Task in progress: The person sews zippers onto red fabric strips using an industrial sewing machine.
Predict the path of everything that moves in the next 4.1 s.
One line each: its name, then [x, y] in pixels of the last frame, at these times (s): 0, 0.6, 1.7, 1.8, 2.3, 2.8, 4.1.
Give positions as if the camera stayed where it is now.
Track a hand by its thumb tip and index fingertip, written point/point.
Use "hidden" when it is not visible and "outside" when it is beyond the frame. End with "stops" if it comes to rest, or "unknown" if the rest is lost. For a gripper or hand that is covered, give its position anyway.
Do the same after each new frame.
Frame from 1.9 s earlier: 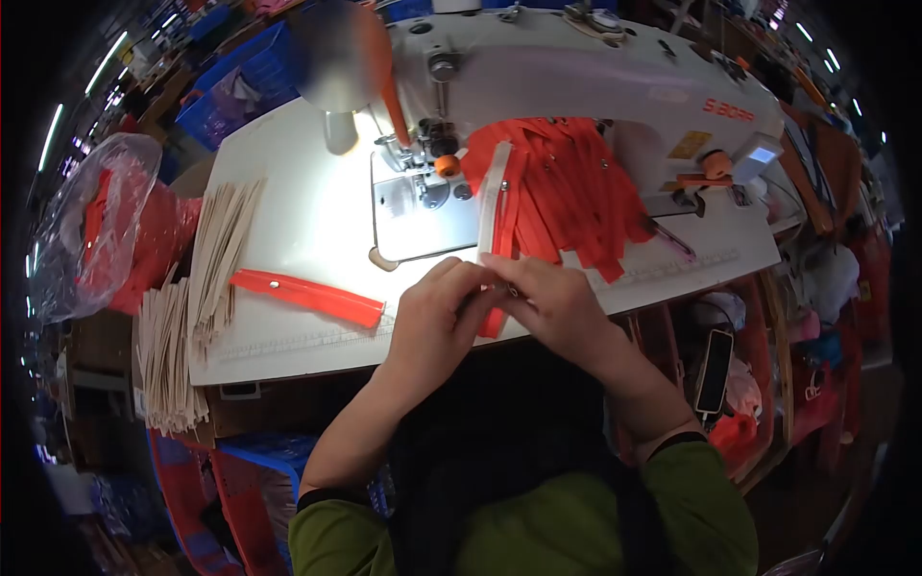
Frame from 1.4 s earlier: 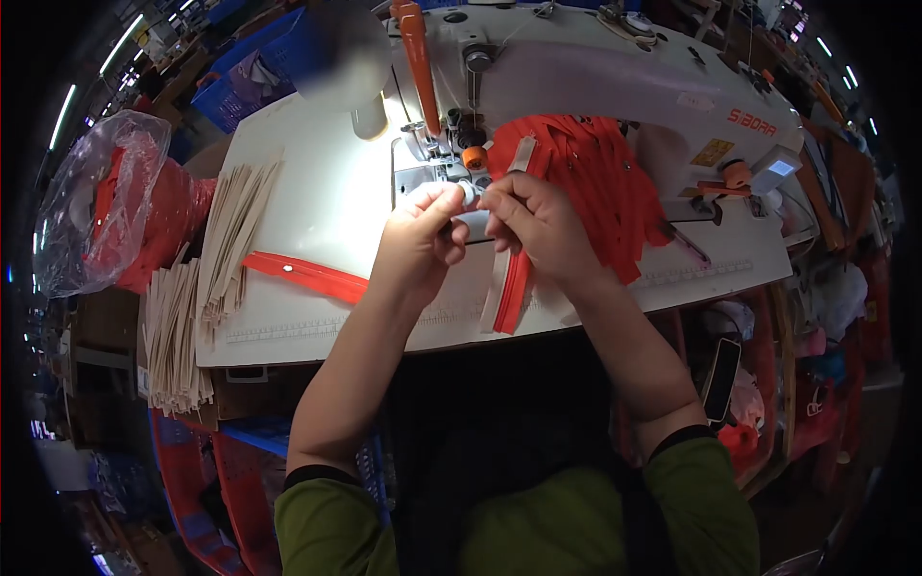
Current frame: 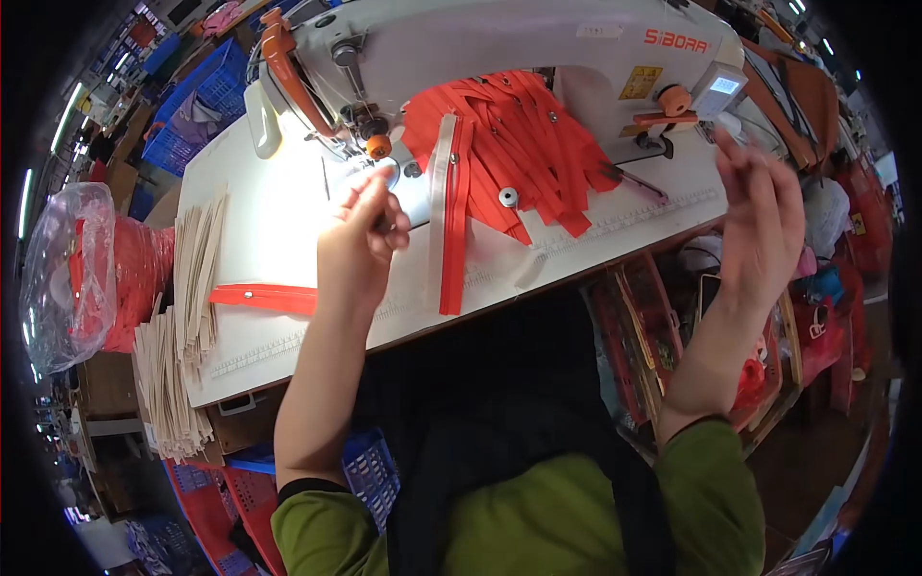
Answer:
empty metal bobbin: [507, 197] [508, 196] [370, 214] [370, 213] [362, 216] [358, 216] hidden
left hand: [376, 184]/[393, 186] [497, 201]/[488, 190] [363, 215]/[379, 208] [364, 215]/[383, 207] [354, 215]/[374, 206] [352, 215]/[372, 206] [351, 156]/[369, 159]
right hand: [763, 172]/[754, 152] [529, 230]/[533, 217] [461, 110]/[349, 156] [451, 104]/[335, 160] [429, 111]/[342, 153] [430, 111]/[335, 155] [443, 197]/[418, 195]

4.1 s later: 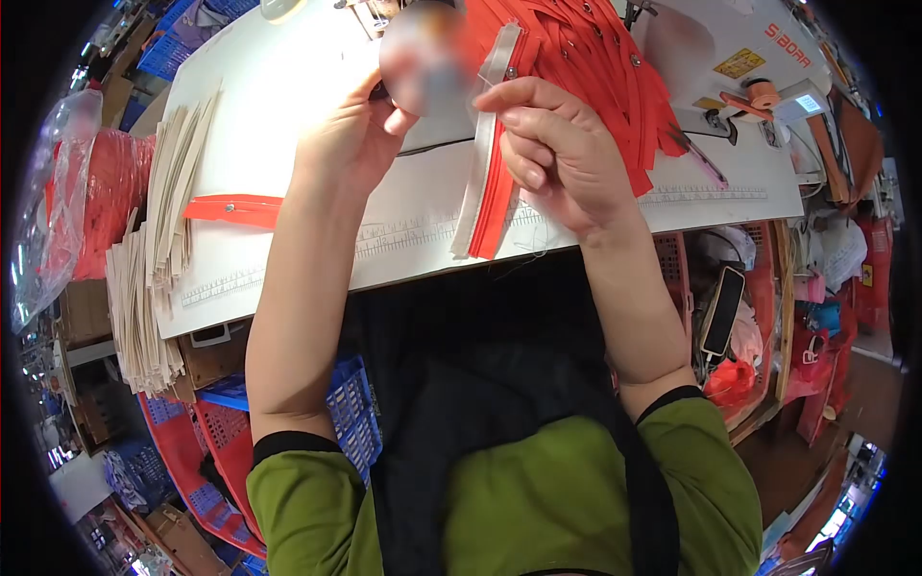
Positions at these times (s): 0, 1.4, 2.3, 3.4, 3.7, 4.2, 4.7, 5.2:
empty metal bobbin: hidden hidden hidden [514, 119] [501, 119] [549, 34] outside hidden
dark metal bobbin case: [379, 91] [381, 73] hidden hidden hidden outside hidden hidden
loose tangle of white thread: hidden [779, 263] [749, 365] hidden hidden hidden hidden hidden
left hand: [393, 39]/[415, 47] [386, 46]/[416, 45] [378, 79]/[390, 100] [510, 111]/[512, 114] [497, 114]/[498, 113] unknown
right hand: [514, 112]/[479, 102] [861, 297]/[868, 281] [814, 413]/[806, 409] [719, 172]/[719, 139] unknown

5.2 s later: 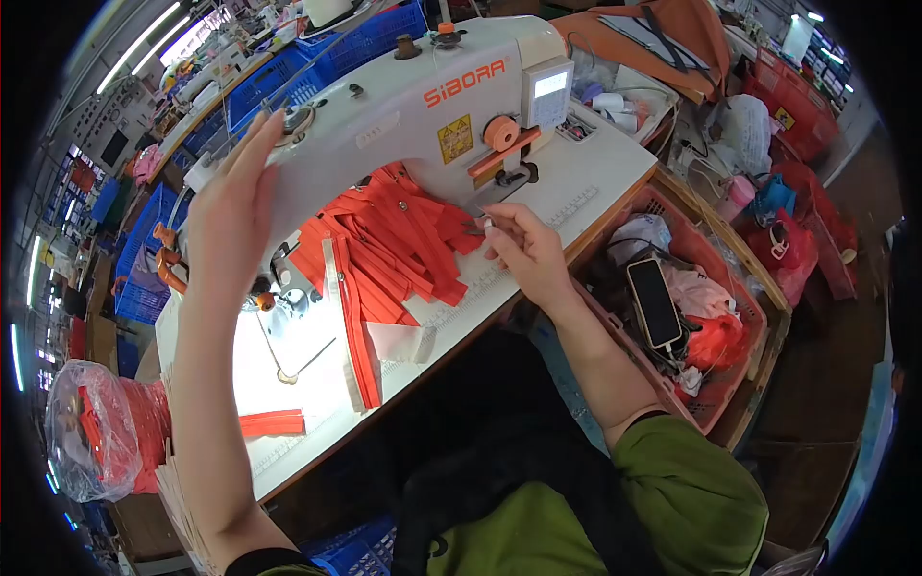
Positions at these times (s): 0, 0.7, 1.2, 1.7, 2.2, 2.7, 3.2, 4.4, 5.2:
bobbin full of white thread: [488, 226] [360, 308] [276, 443] [259, 515] [256, 542] [256, 542] hidden hidden hidden
small gray parts drawer: [257, 515] [257, 515] [261, 523] [265, 533] [264, 536] [266, 534] stops
left hand: [265, 162]/[284, 121] [277, 518]/[279, 506] [264, 512]/[269, 521] [284, 548]/[287, 554] [280, 561]/[281, 556] [274, 548]/[267, 542] [272, 550]/[275, 545] [362, 399]/[366, 402] [306, 238]/[326, 213]
right hand: [491, 231]/[486, 208] [370, 316]/[348, 282] [289, 438]/[256, 436] [263, 516]/[245, 516] [244, 525]/[233, 521] [244, 508]/[237, 508] [290, 299]/[283, 291] [379, 58]/[367, 53] [341, 134]/[333, 128]

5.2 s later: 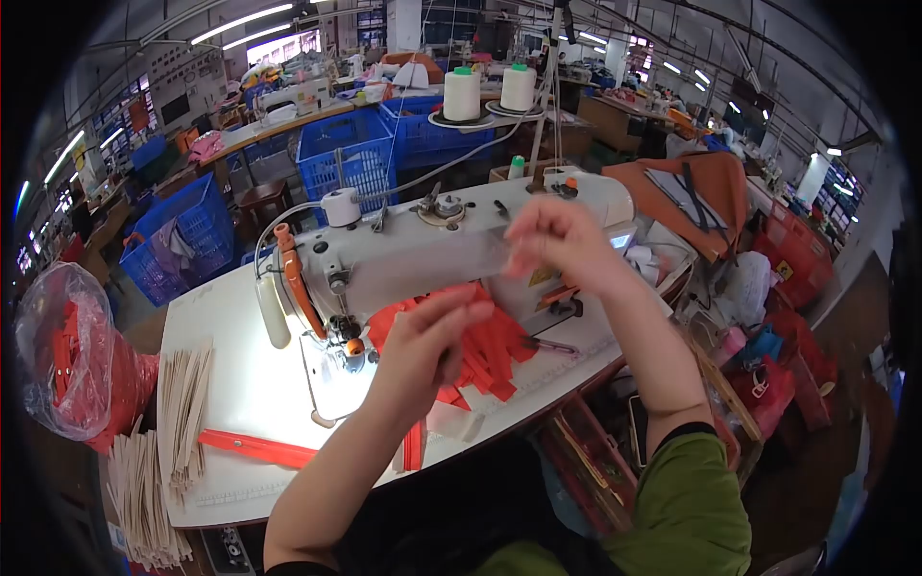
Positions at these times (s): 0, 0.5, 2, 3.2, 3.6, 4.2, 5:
strand of white sewing thread: [504, 274] [488, 285] hidden hidden hidden hidden hidden
left hand: [462, 311]/[478, 298] [490, 329]/[505, 318] [460, 375]/[466, 366] [470, 387]/[477, 379] [461, 382]/[466, 372] [447, 375]/[452, 365] [454, 380]/[457, 370]
right hand: [518, 246]/[511, 238] [473, 237]/[462, 256] [472, 194]/[466, 193] [458, 203]/[448, 200] [478, 205]/[467, 200] [471, 200]/[467, 193] [451, 193]/[456, 186]

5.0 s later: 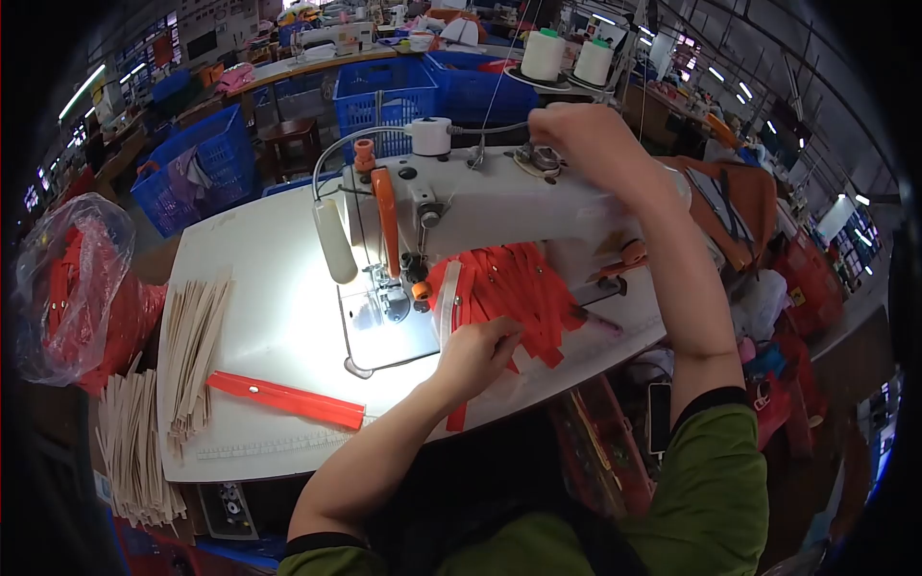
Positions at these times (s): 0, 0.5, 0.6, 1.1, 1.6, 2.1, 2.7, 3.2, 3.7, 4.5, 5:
left hand: [514, 341]/[517, 331] [511, 335]/[515, 324] [512, 337]/[515, 327] [513, 334]/[512, 329] [510, 337]/[510, 328] [509, 335]/[512, 325] [509, 334]/[511, 326] [512, 338]/[515, 327] [508, 341]/[508, 332] [382, 301]/[380, 297] [397, 327]/[392, 334]
right hand: [552, 146]/[558, 141] [558, 145]/[561, 140] [545, 145]/[548, 139] [560, 147]/[561, 142] [567, 142]/[566, 135] [550, 140]/[551, 134] [570, 151]/[571, 146] [525, 145]/[541, 143] [553, 185]/[557, 166] [492, 345]/[491, 336] [450, 340]/[438, 326]

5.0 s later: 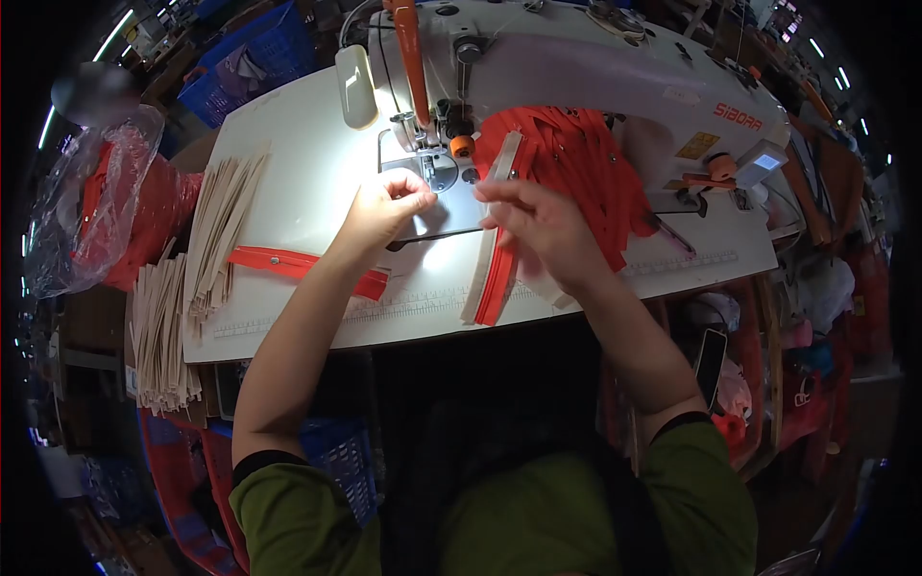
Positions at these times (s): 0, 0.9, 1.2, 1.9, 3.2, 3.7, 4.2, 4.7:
left hand: [434, 194]/[428, 202] [419, 192]/[423, 177] stops
right hand: [491, 212]/[480, 195] [467, 235]/[458, 231] [472, 231]/[461, 223] [471, 235]/[468, 232] [469, 243]/[478, 244] stops

